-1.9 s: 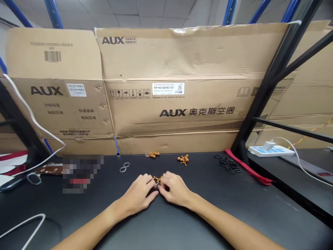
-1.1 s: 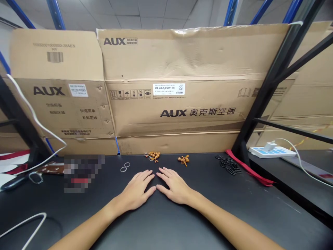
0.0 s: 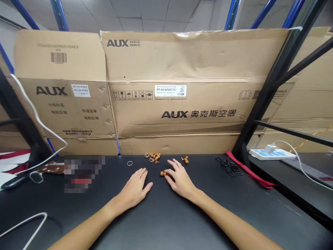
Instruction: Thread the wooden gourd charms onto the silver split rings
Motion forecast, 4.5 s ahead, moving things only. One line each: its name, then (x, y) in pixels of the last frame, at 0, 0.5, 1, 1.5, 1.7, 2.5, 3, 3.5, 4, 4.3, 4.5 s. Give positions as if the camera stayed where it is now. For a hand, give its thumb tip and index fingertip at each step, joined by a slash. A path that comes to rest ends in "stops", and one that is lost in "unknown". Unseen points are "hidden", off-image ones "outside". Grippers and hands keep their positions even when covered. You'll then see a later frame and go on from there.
wooden gourd charm: (163, 174) (159, 183) (163, 180) (162, 180) (163, 181) (162, 181) (160, 183) stops
silver split ring: (150, 175) (154, 180) (152, 179) (156, 182) (157, 183) (156, 183) hidden hidden hidden (157, 188) (156, 190)
left hand: (151, 183)/(149, 172) (151, 182)/(155, 184) (151, 181)/(152, 185) (155, 185)/(157, 189) (155, 186)/(158, 190) (155, 186)/(157, 190) (155, 185)/(156, 189) (155, 185)/(157, 189) (157, 188)/(153, 186) (157, 190)/(156, 186) (154, 186)/(156, 187)
right hand: (167, 176)/(164, 173) (161, 181)/(164, 180) (163, 183)/(162, 182) (162, 182)/(158, 182) (161, 183)/(158, 183) (161, 180)/(160, 182) (160, 183)/(159, 187) (160, 184)/(158, 188) (160, 189)/(155, 187) (161, 184)/(157, 182) (160, 185)/(156, 183)

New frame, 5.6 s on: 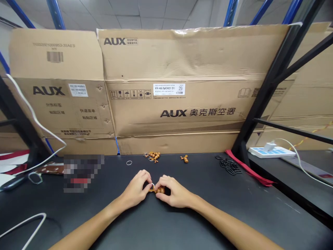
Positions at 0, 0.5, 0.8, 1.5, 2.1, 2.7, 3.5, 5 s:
wooden gourd charm: (160, 190) (159, 190) (161, 197) (162, 186) hidden hidden (164, 156) (164, 156)
silver split ring: (152, 186) (152, 185) (155, 184) hidden hidden hidden hidden (168, 159)
left hand: (150, 183)/(151, 185) (149, 183)/(151, 185) (153, 182)/(153, 186) (155, 186)/(155, 189) (155, 188)/(156, 191) (154, 186)/(156, 190) (154, 189)/(156, 175) (141, 172)/(133, 163)
right hand: (158, 195)/(156, 194) (159, 193)/(156, 192) (157, 189)/(156, 186) (159, 186)/(158, 188) (160, 187)/(158, 191) (160, 185)/(159, 189) (158, 186)/(157, 172) (176, 166)/(178, 163)

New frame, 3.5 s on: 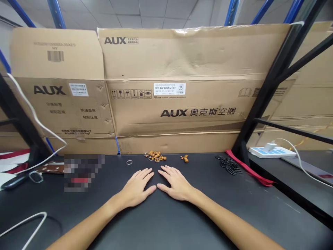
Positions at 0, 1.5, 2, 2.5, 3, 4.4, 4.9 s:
wooden gourd charm: (185, 159) (184, 157) (162, 172) (163, 178) (163, 180) stops
silver split ring: (129, 162) hidden (154, 179) (153, 182) (152, 182) (156, 185) (156, 184)
left hand: (155, 188)/(156, 174) (141, 172)/(134, 163) (152, 185)/(157, 178) (152, 183)/(154, 187) (151, 182)/(152, 186) (155, 185)/(157, 190) (154, 185)/(157, 190)
right hand: (159, 186)/(158, 172) (176, 165)/(178, 162) (165, 181)/(158, 181) (163, 180)/(163, 179) (164, 180)/(164, 182) (162, 184)/(160, 185) (162, 182)/(160, 184)

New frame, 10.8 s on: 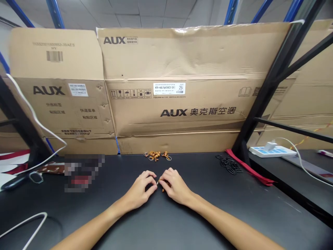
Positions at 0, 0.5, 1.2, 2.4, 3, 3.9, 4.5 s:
wooden gourd charm: (163, 187) (163, 188) (162, 188) hidden (167, 169) (168, 157) (168, 157)
silver split ring: (157, 183) (157, 183) (157, 183) (156, 182) (160, 171) (163, 159) (163, 159)
left hand: (156, 186)/(157, 189) (156, 186)/(157, 188) (156, 185)/(157, 189) (154, 186)/(152, 188) (155, 187)/(151, 190) (154, 187)/(156, 175) unknown
right hand: (160, 180)/(161, 184) (160, 181)/(160, 184) (159, 182)/(160, 186) (161, 181)/(166, 188) (162, 180)/(162, 178) (160, 185)/(160, 171) unknown

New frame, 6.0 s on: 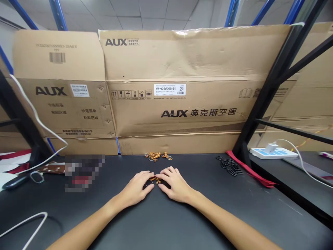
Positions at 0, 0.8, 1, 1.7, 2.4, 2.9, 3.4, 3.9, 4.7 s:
wooden gourd charm with split ring: (155, 156) (155, 156) (155, 156) (155, 156) (155, 156) (155, 156) (155, 156) (155, 156) (160, 177)
wooden gourd charm: (158, 179) (159, 183) (159, 183) (161, 183) (160, 182) (161, 184) (161, 185) (171, 170) (185, 171)
silver split ring: (154, 182) (156, 185) (157, 185) (157, 185) (156, 184) (155, 185) (156, 186) (147, 173) (146, 166)
left hand: (152, 185)/(156, 175) (154, 187)/(157, 182) (154, 187)/(156, 185) (155, 188)/(156, 191) (155, 189)/(157, 188) (156, 189)/(157, 188) (155, 188)/(156, 190) (148, 178)/(147, 180) (157, 186)/(162, 182)
right hand: (160, 184)/(156, 178) (161, 182)/(162, 185) (161, 181)/(162, 185) (163, 179)/(164, 185) (162, 179)/(164, 185) (161, 182)/(162, 187) (160, 184)/(160, 188) (172, 169)/(173, 172) (165, 179)/(159, 171)

